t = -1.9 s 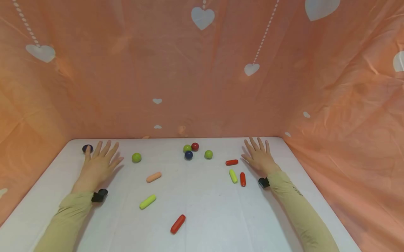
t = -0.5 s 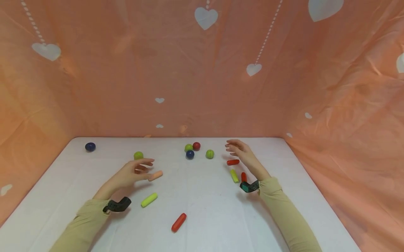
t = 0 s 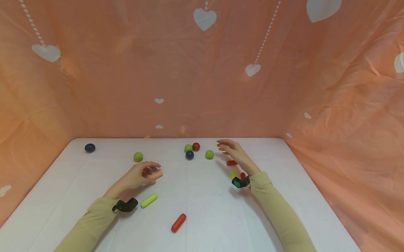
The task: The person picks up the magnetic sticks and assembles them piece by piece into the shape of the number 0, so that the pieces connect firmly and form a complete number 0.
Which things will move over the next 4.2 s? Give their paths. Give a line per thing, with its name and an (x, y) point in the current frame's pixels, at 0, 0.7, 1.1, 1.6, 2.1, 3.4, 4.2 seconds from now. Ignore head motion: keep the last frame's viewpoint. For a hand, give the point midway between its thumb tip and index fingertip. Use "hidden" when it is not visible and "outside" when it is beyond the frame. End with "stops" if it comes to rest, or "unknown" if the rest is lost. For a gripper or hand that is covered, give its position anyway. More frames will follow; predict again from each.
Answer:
peach magnetic stick: (155, 176) (155, 174) (156, 173) (163, 169) (178, 172) (188, 173) (190, 171)
green magnetic ball: (210, 155) (210, 155) (209, 154) (210, 156) (204, 166) (199, 173) (200, 172)
left hand: (155, 174) (155, 175) (156, 174) (161, 169) (177, 173) (183, 172) (143, 150)
right hand: (217, 143) (206, 149) (203, 153) (205, 156) (200, 166) (194, 173) (196, 173)

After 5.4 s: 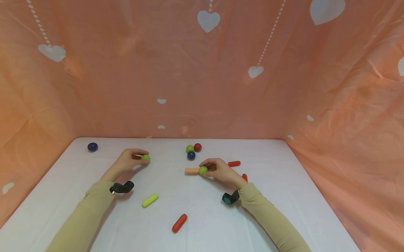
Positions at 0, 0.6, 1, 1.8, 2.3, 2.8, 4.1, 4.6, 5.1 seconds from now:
green magnetic ball: (145, 159) (170, 169) (179, 170) stops
yellow-green magnetic stick: (150, 200) (150, 200) (150, 200) (150, 200) (150, 200) (154, 199) (179, 183) stops
left hand: (146, 158) (170, 168) (178, 169) (165, 168) (150, 191) (153, 199) (177, 182) stops

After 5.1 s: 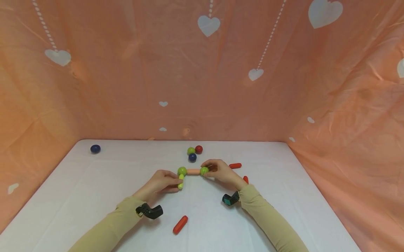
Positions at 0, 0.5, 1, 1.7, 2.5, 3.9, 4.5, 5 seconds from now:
dark blue magnetic ball: (95, 149) (95, 149) (95, 149) (95, 149) (96, 148) (170, 191) (176, 194) (176, 194)
left hand: (179, 180) (180, 180) (168, 174) (105, 142) (98, 144) (170, 188) (175, 190) (175, 191)
right hand: (200, 171) (201, 171) (200, 171) (200, 172) (200, 171) (200, 171) (201, 169) (192, 161)

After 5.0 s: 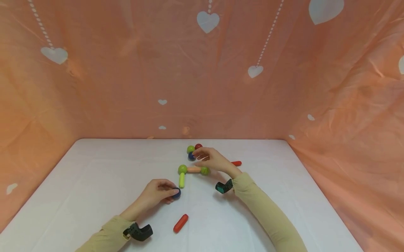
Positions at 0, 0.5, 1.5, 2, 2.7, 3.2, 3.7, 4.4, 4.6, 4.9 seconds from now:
left hand: (175, 190) (174, 191) (177, 191) (177, 188) (178, 189) (178, 187) (177, 186) (177, 205) (180, 214) (183, 219)
right hand: (192, 160) (182, 163) (179, 166) (179, 167) (196, 161) (202, 167) stops

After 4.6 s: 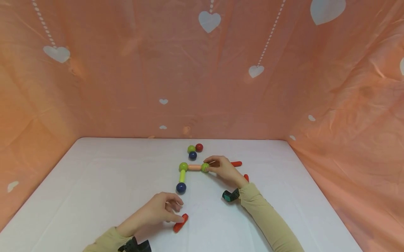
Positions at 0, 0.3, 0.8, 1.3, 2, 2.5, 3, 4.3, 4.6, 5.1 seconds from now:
red magnetic stick: (181, 223) (181, 223) (179, 221) (180, 207) (180, 201) stops
red magnetic ball: (199, 148) (199, 148) (199, 148) (199, 148) (199, 148) (199, 148) (199, 148) (199, 148) (202, 149) (204, 156)
left hand: (180, 213) (184, 219) (179, 220) (179, 206) (178, 199) stops
right hand: (203, 166) (202, 166) (202, 166) (202, 166) (202, 166) (202, 166) (202, 164) (195, 149) (197, 149) (200, 157)

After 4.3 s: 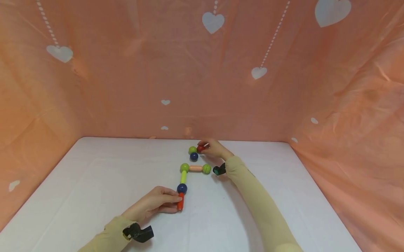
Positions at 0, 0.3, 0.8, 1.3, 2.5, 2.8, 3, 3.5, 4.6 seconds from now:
red magnetic ball: (201, 149) (203, 150) (206, 158) (197, 203) (182, 215) stops
left hand: (179, 199) (179, 199) (180, 199) (181, 199) (179, 199) (179, 199) (179, 200) (179, 207) (179, 208)
right hand: (197, 150) (198, 150) (202, 158) (194, 202) (181, 212) (181, 213) (181, 213) (189, 207) (246, 179)

